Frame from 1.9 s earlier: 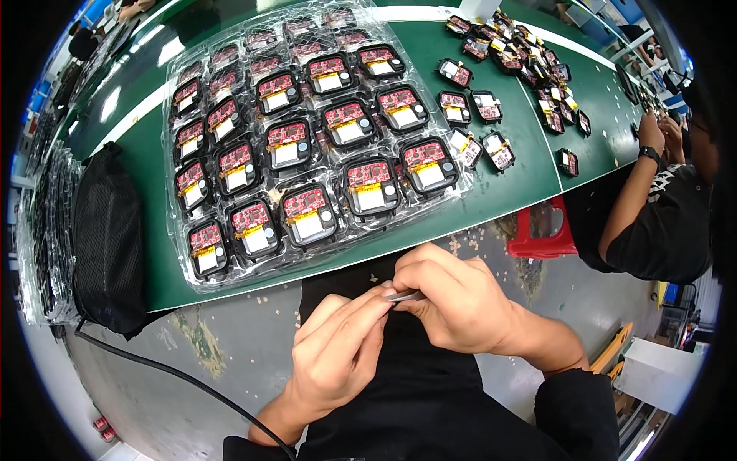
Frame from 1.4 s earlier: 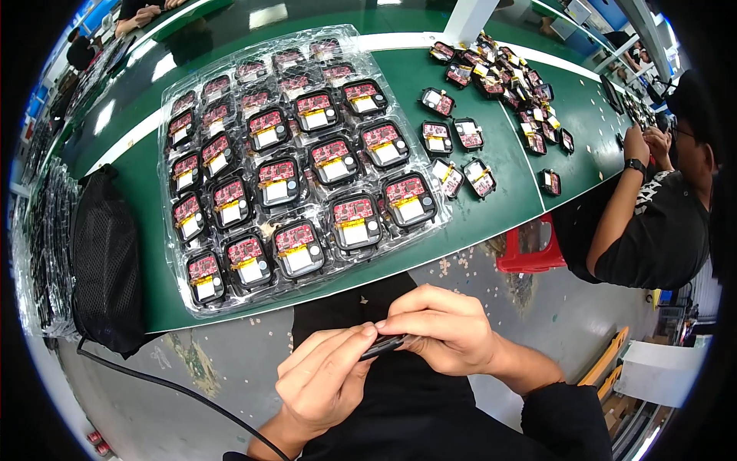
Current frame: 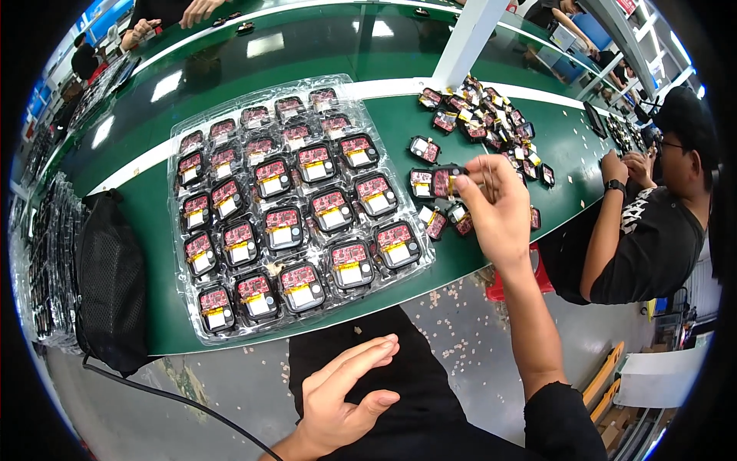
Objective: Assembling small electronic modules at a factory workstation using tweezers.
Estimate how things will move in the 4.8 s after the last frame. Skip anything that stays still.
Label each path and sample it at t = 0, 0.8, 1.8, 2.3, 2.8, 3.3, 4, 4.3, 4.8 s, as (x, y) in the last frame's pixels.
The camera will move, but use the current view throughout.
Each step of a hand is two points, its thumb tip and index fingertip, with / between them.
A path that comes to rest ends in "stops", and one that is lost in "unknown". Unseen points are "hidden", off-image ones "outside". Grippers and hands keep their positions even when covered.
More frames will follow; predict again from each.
metal tweezers: (488, 181) (500, 119) (416, 368) (413, 328) (413, 323) (412, 320) (407, 321) (452, 311) (449, 294)
black module with red circuit board: (447, 182) (417, 153) stops
black module with red circuit board: hidden (479, 123) (394, 327) (377, 326) (372, 326) (369, 325) (370, 326) (364, 327) (364, 329)
left hand: (402, 401)/(385, 339) (415, 388)/(408, 334) (383, 354)/(379, 310) (376, 346)/(361, 307) (370, 346)/(355, 310) (366, 345)/(353, 308) (367, 345)/(354, 308) (355, 344)/(347, 305) (359, 348)/(348, 310)
right hand: (459, 179)/(467, 169) (480, 119)/(482, 116) (402, 379)/(390, 343) (432, 342)/(430, 324) (432, 338)/(437, 321) (429, 332)/(435, 316) (435, 327)/(432, 315) (478, 318)/(468, 302) (458, 303)/(465, 290)

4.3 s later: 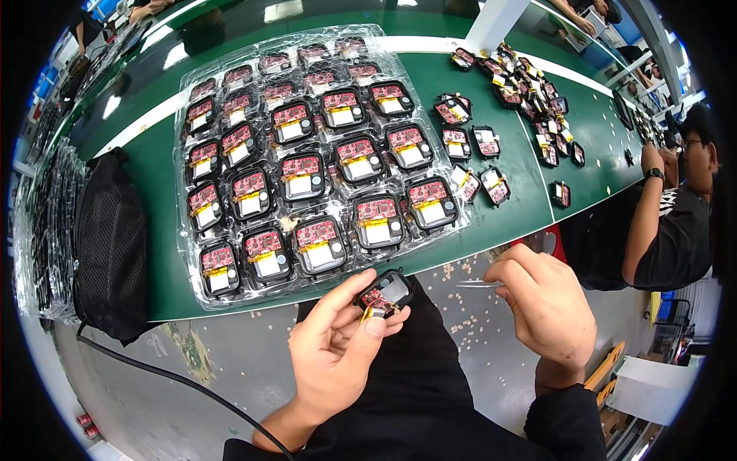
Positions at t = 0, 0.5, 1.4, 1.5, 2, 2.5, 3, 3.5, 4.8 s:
metal tweezers: (479, 284) (475, 265) (471, 301) (472, 308) (452, 328) (459, 332) (450, 334) (444, 318) (515, 162)
black module with red circuit board: (385, 295) (385, 297) (394, 304) (394, 305) (391, 308) (392, 307) (393, 305) (384, 299) (473, 162)
left hand: (374, 314)/(367, 269) (378, 318)/(368, 275) (389, 319)/(374, 289) (389, 318)/(373, 289) (390, 314)/(375, 292) (392, 319)/(382, 288) (394, 318)/(384, 286) (389, 316)/(375, 280) (415, 348)/(399, 296)
right hand: (505, 294)/(498, 275) (483, 276)/(492, 262) (424, 316)/(420, 288) (425, 319)/(422, 299) (424, 325)/(423, 302) (418, 314)/(420, 299) (405, 312)/(414, 300) (404, 305)/(402, 288) (483, 166)/(492, 152)

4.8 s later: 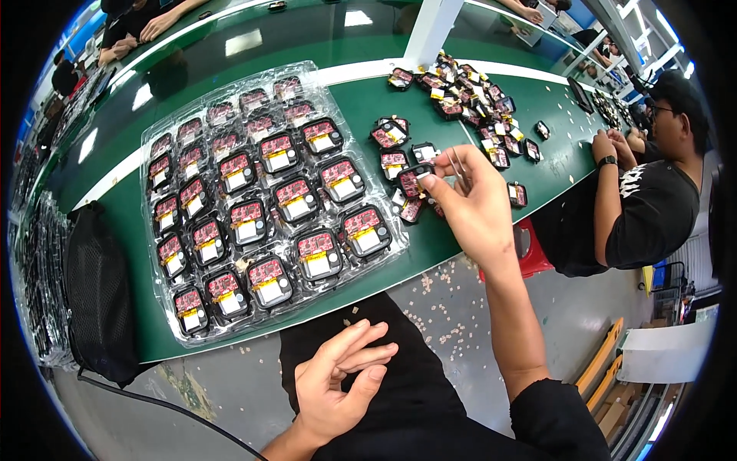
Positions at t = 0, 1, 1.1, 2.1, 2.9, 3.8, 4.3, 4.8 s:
metal tweezers: (459, 173) (455, 366) (447, 370) (381, 324) (373, 323) (373, 322) (376, 327) (424, 309)
black module with red circuit board: (416, 181) (400, 170) stops
black module with red circuit board: hidden (398, 338) (392, 341) (350, 337) (349, 334) (350, 334) (346, 335) (343, 336)
left hand: (380, 366)/(358, 318) (397, 366)/(375, 309) (397, 365)/(377, 309) (350, 348)/(335, 343) stops
right hand: (427, 183)/(436, 168) (384, 366)/(425, 330) (380, 365)/(419, 332) (420, 332)/(402, 318) (415, 328)/(397, 312) (419, 328)/(396, 313) (419, 331)/(403, 317) (448, 314)/(446, 296)

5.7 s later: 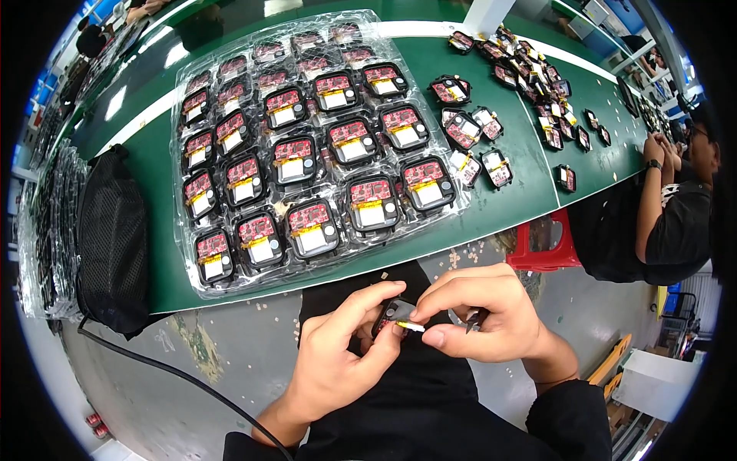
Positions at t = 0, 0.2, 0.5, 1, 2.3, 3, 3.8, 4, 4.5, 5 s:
metal tweezers: (472, 322) (471, 326) (464, 319) (449, 338) (435, 293) (508, 114) (492, 68) (459, 55) (510, 64) (430, 363)
black module with red circuit board: (395, 318) (395, 320) (400, 318) (388, 317) (405, 300) (472, 118) (459, 135) stops
black module with red circuit board: (461, 41) (461, 41) (461, 41) (461, 41) (461, 41) (461, 41) (461, 41) (465, 42) (494, 46) (414, 325)
left hand: (396, 327)/(395, 281) (399, 326)/(401, 284) (400, 318)/(402, 279) (391, 315)/(391, 286) (394, 315)/(406, 274) (423, 350)/(411, 282) (423, 340)/(414, 278) (429, 342)/(422, 281) (424, 345)/(417, 287) (427, 360)/(417, 290)
right hand: (424, 332)/(416, 314) (416, 345)/(412, 317) (419, 342)/(415, 320) (443, 324)/(418, 309) (410, 302)/(409, 278) (480, 122)/(490, 118) (499, 79)/(490, 60) (477, 67)/(465, 47) (486, 77)/(499, 71) (432, 345)/(429, 312)

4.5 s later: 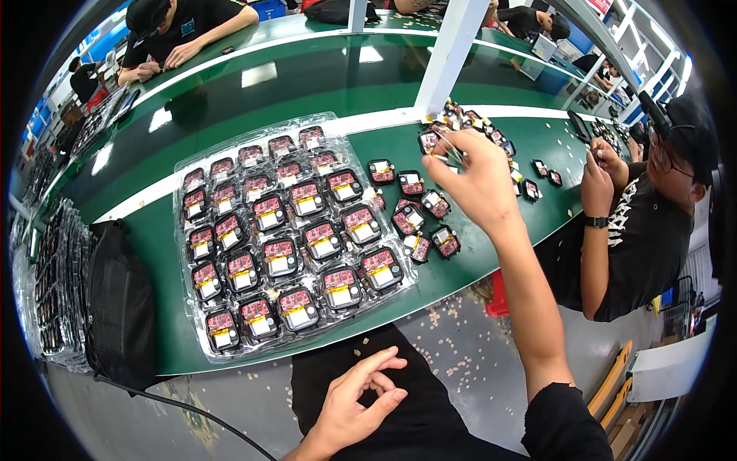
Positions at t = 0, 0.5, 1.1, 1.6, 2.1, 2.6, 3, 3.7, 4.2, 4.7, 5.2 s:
metal tweezers: (451, 148) (407, 404) (388, 411) (416, 392) (434, 382) (442, 376) (439, 377) (451, 372) stops
black module with red circuit board: (433, 141) (387, 375) (376, 371) (401, 356) (416, 350) (421, 350) (421, 351) (429, 351) (430, 351) (432, 349) (437, 352)
left hand: (403, 393)/(390, 346) (406, 404)/(389, 348) (386, 386)/(374, 350) (393, 362)/(391, 340) (402, 347)/(404, 335) (404, 344)/(407, 332) (406, 343)/(408, 333) (408, 343)/(412, 333) (410, 343)/(413, 333) (412, 341)/(415, 332) (423, 345)/(425, 335)
right hand: (431, 164)/(443, 155) (407, 391)/(399, 364) (402, 385)/(386, 364) (423, 372)/(417, 347) (435, 365)/(432, 341) (443, 362)/(442, 340) (434, 368)/(435, 337) (443, 367)/(445, 338) stops

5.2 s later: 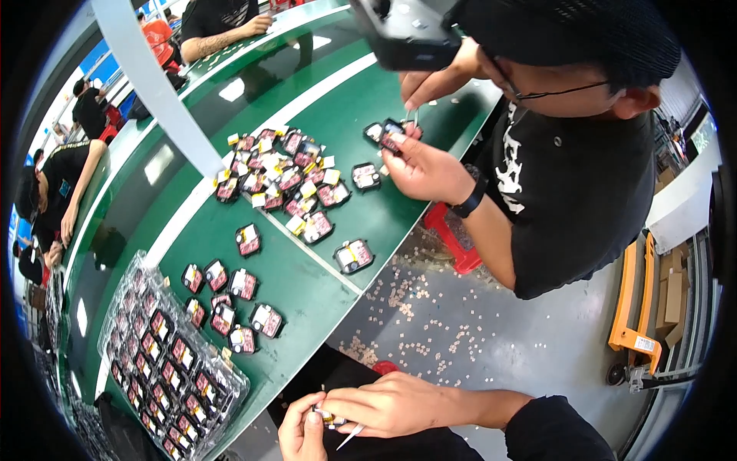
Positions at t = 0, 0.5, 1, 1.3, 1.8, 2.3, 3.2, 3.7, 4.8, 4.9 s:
metal tweezers: (350, 436) (362, 434) (338, 451) (334, 458) outside outside (343, 435) (336, 453) (325, 437) (323, 435)
black module with red circuit board: (327, 416) (330, 419) (310, 429) (307, 436) (310, 441) (308, 441) (307, 435) (304, 431) (291, 435) (296, 437)
left hand: (316, 411)/(322, 396) (306, 416)/(321, 396) (290, 434)/(298, 407) (294, 439)/(297, 414) (305, 443)/(299, 420) (293, 441)/(297, 414) (292, 451)/(293, 428) (291, 441)/(285, 411) (292, 450)/(284, 411) (297, 450)/(287, 412)
right hand: (345, 429)/(330, 405) (342, 430)/(326, 399) (317, 444)/(303, 419) (318, 446)/(301, 426) (322, 451)/(297, 433) (321, 458)/(306, 434) (313, 446)/(311, 418) (310, 447)/(305, 439) (304, 442)/(290, 421) (303, 436)/(290, 422)

